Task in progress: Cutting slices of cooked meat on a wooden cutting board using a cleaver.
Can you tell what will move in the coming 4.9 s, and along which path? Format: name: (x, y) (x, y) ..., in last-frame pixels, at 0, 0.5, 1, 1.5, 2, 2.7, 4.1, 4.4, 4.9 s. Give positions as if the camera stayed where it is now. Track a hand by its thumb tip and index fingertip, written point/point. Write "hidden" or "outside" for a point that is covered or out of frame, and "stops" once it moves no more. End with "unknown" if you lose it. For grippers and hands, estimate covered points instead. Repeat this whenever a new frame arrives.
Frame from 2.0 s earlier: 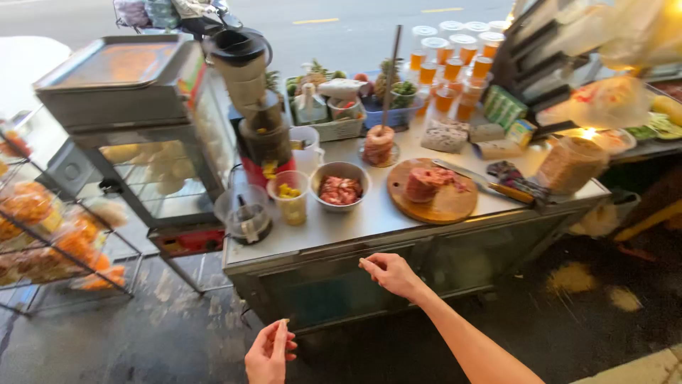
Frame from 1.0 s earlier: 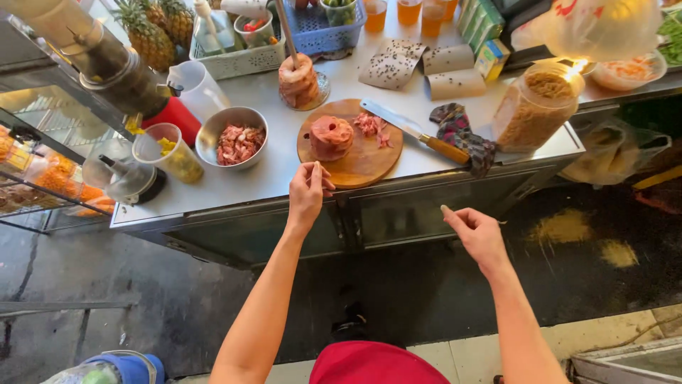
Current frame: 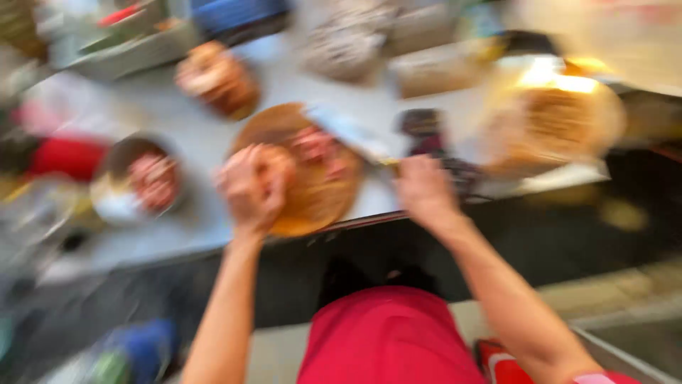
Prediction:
cleaver with wooden handle: (357, 139) (321, 185) (278, 157) (289, 168) (296, 167) (294, 170) (263, 140) (282, 160) (283, 157)
chunk of cooked meat: (269, 171) (270, 162) (261, 159) (254, 155) (256, 151) (250, 151) (249, 152) (244, 148) (247, 147)
left hand: (277, 171)/(258, 149) (279, 154)/(266, 145) (280, 155)/(261, 143) (274, 154)/(261, 137) (275, 153)/(266, 138) (268, 151)/(259, 139) (266, 151)/(260, 139) stops
right hand: (398, 183)/(406, 174) (328, 207)/(328, 169) (305, 206)/(310, 179) (320, 219)/(321, 192) (322, 215)/(324, 193) (318, 216)/(321, 193) (292, 185)/(295, 168) (310, 207)/(312, 186) (310, 202)/(314, 183)

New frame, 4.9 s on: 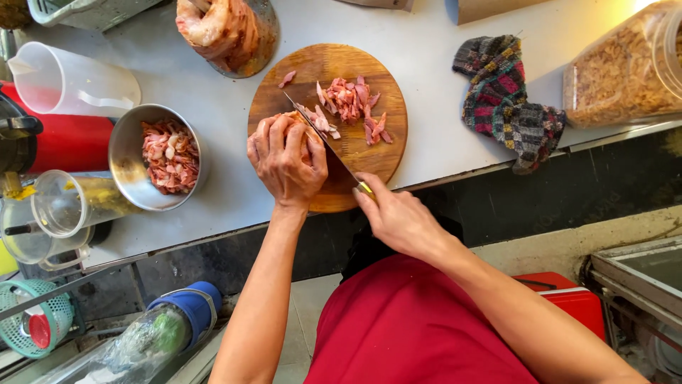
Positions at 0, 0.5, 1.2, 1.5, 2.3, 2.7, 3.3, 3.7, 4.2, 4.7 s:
cleaver with wooden handle: (329, 147) (334, 154) (334, 159) (307, 125) (328, 150) (344, 149) (336, 137) (327, 145) (308, 117) (321, 142)
right hand: (361, 196)/(362, 175) (369, 216)/(371, 184) (365, 210)/(365, 183) (341, 178)/(343, 157) (359, 200)/(359, 178) (376, 200)/(379, 176) (370, 195)/(374, 171) (360, 203)/(362, 174) (341, 169)/(342, 151) (355, 195)/(355, 170)

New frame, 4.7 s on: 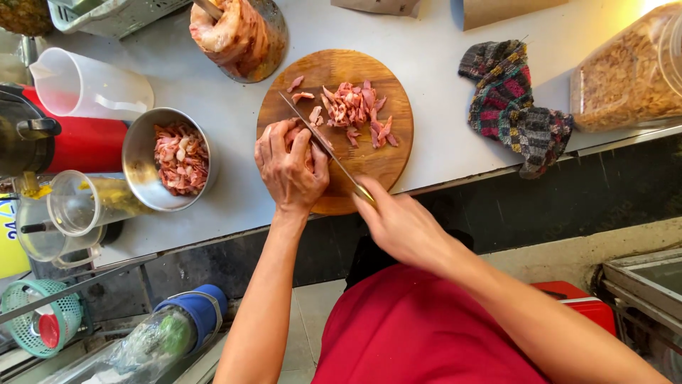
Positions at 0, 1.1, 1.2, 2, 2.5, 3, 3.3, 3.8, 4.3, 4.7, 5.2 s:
cleaver with wooden handle: (327, 149) (341, 160) (349, 168) (335, 160) (306, 123) (315, 132) (306, 126) (326, 149) (349, 163) (318, 143) (321, 146)
left hand: (315, 145)/(309, 130) (314, 141)/(306, 126) (313, 139)/(305, 124) (320, 141)/(303, 128) (316, 144)/(304, 128) (316, 142)/(309, 128) (309, 141)/(303, 127) (306, 138)/(299, 125) stops
right hand: (360, 202)/(360, 177) (381, 224)/(380, 197) (385, 227)/(384, 200) (369, 217)/(371, 187) (339, 174)/(338, 153) (349, 182)/(349, 160) (341, 173)/(342, 152) (360, 202)/(360, 178) (385, 210)/(383, 188) (355, 202)/(357, 173) (361, 205)/(359, 174)

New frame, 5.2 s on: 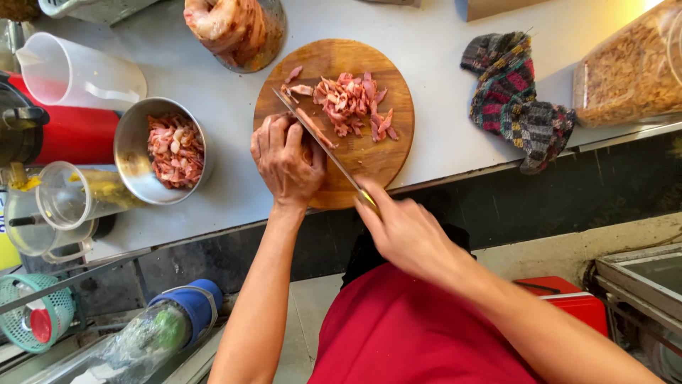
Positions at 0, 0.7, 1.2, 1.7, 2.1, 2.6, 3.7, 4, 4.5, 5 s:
cleaver with wooden handle: (325, 149) (308, 125) (332, 155) (335, 154) (345, 158) (317, 142) (296, 114) (323, 143) (306, 125) (324, 142)
right hand: (363, 208)/(362, 178) (342, 175)/(343, 152) (368, 208)/(367, 183) (366, 202)/(364, 180) (384, 203)/(382, 183) (355, 200)/(356, 170) (333, 164)/(332, 145) (358, 194)/(359, 169) (341, 171)/(341, 151) (358, 189)/(358, 171)

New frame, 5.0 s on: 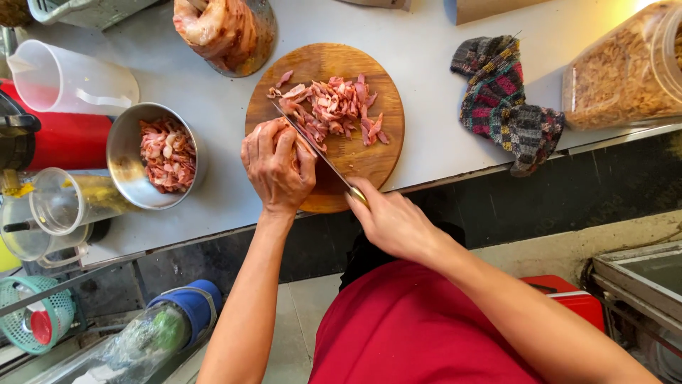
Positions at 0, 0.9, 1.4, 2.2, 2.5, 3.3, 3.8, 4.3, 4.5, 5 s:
cleaver with wooden handle: (319, 153) (354, 168) (340, 180) (359, 185) (363, 181) (368, 180) (343, 162) (348, 171) (344, 165) (330, 141)
chunk of cooked meat: (286, 143) (292, 149) (292, 150) (310, 179) (320, 182) (317, 172) (319, 165) stops
left hand: (300, 146)/(293, 132) (306, 151)/(298, 138) (309, 150)/(300, 138) (310, 177)/(296, 180) (321, 184)/(285, 170) (308, 169)/(313, 143) (338, 161)/(323, 143) (342, 160)/(327, 143) stops
right hand: (353, 200)/(353, 181) (385, 213)/(387, 194) (369, 227)/(372, 206) (385, 223)/(389, 208) (388, 227)/(390, 210) (387, 224)/(389, 209) (370, 223)/(376, 195) (379, 237)/(383, 206) (374, 224)/(377, 196) (361, 201)/(360, 175)

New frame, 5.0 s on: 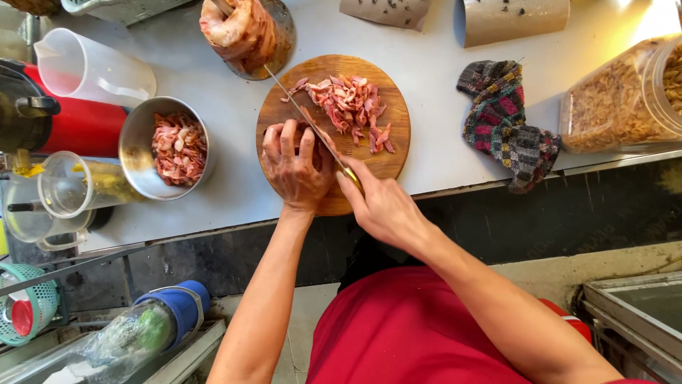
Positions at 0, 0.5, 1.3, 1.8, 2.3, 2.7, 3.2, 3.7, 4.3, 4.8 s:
cleaver with wooden handle: (314, 127) (337, 155) (348, 172) (355, 160) (319, 136) (310, 120) (339, 160) (330, 146) (334, 158) (314, 135)
chunk of cooked meat: (304, 146) (300, 142) (299, 138) (299, 136) (296, 134) (297, 133) (297, 133) (292, 130) stops
left hand: (328, 142)/(311, 129) (321, 140)/(313, 125) (318, 131)/(311, 121) (318, 132)/(309, 119) (313, 126)/(302, 115) (316, 130)/(303, 116) (316, 128)/(308, 117) (308, 124)/(301, 116) (304, 122)/(297, 114) (309, 120)/(293, 109)
right hand: (345, 182)/(344, 158) (368, 215)/(368, 186) (372, 220)/(374, 197) (380, 203)/(384, 186) (349, 195)/(354, 166) (339, 179)/(340, 154) (367, 218)/(369, 189) (354, 197)/(355, 174) (360, 208)/(361, 184) (345, 194)/(349, 166)

